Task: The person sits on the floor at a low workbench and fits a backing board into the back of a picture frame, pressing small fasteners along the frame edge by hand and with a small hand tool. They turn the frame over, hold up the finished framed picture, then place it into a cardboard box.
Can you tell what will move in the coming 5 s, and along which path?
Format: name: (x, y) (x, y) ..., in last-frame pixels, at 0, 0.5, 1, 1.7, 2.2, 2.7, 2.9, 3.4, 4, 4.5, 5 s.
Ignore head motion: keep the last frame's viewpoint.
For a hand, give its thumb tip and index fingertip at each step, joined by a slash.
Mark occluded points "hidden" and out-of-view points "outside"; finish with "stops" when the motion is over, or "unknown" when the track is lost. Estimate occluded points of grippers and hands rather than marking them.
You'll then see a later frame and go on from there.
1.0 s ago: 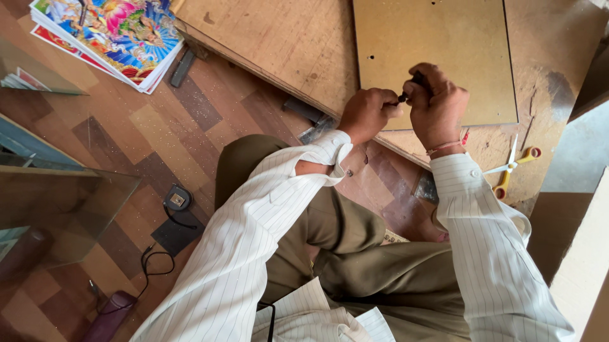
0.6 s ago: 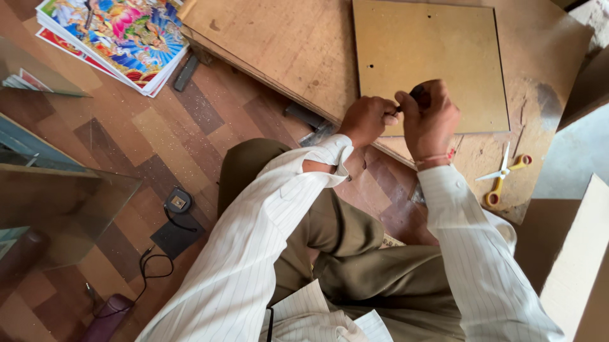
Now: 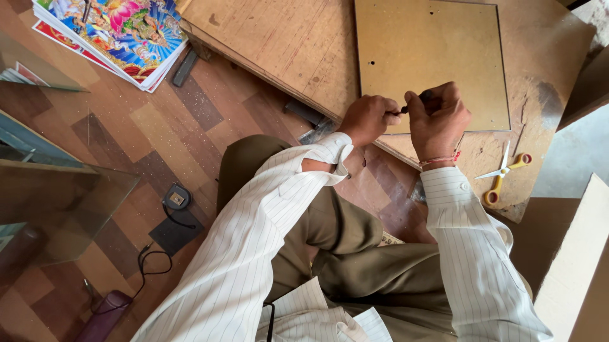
magenta picture frame with tan backing: (432, 66) (432, 66) (432, 66) (432, 66) (432, 66) (432, 66) (432, 66) (432, 66) (424, 75) (446, 66) (520, 235)
small black-handled screwdriver: (415, 105) (417, 103) (413, 105) (418, 108) (412, 105) (413, 107) (413, 108) (416, 108) (356, 194) (356, 189) (356, 189)
left hand: (398, 118)/(395, 116) (397, 119)/(394, 115) (396, 119)/(393, 115) (398, 118)/(394, 116) (398, 121)/(394, 115) (397, 120)/(393, 116) (396, 120)/(392, 117) (395, 120)/(394, 116) (360, 85)/(353, 86) (376, 94)/(369, 92) (379, 203)/(407, 190)
right hand: (408, 93)/(425, 99) (413, 94)/(421, 96) (414, 95)/(413, 85) (410, 94)/(421, 99) (417, 98)/(414, 79) (412, 99)/(416, 98) (410, 99)/(418, 101) (409, 97)/(418, 104) (353, 195)/(359, 193) (426, 175)/(423, 171) (572, 245)/(545, 216)

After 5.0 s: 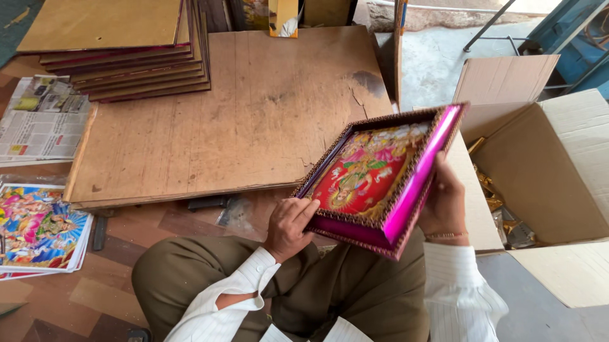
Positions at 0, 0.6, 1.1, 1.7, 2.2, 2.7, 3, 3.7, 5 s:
magenta picture frame with tan backing: (376, 176) (355, 172) (347, 165) (352, 144) (514, 70) (597, 124) (575, 132) (510, 173) (470, 156)
left hand: (311, 221)/(316, 198) (267, 185)/(265, 163) (256, 157)/(269, 163) (336, 83)/(317, 71) unknown
right hand: (438, 153)/(414, 147) (429, 206)/(406, 186) (405, 204)/(385, 191) (423, 146)/(485, 90) (563, 48)/outside outside outside (511, 180)/(528, 170) (449, 195)/(487, 180)

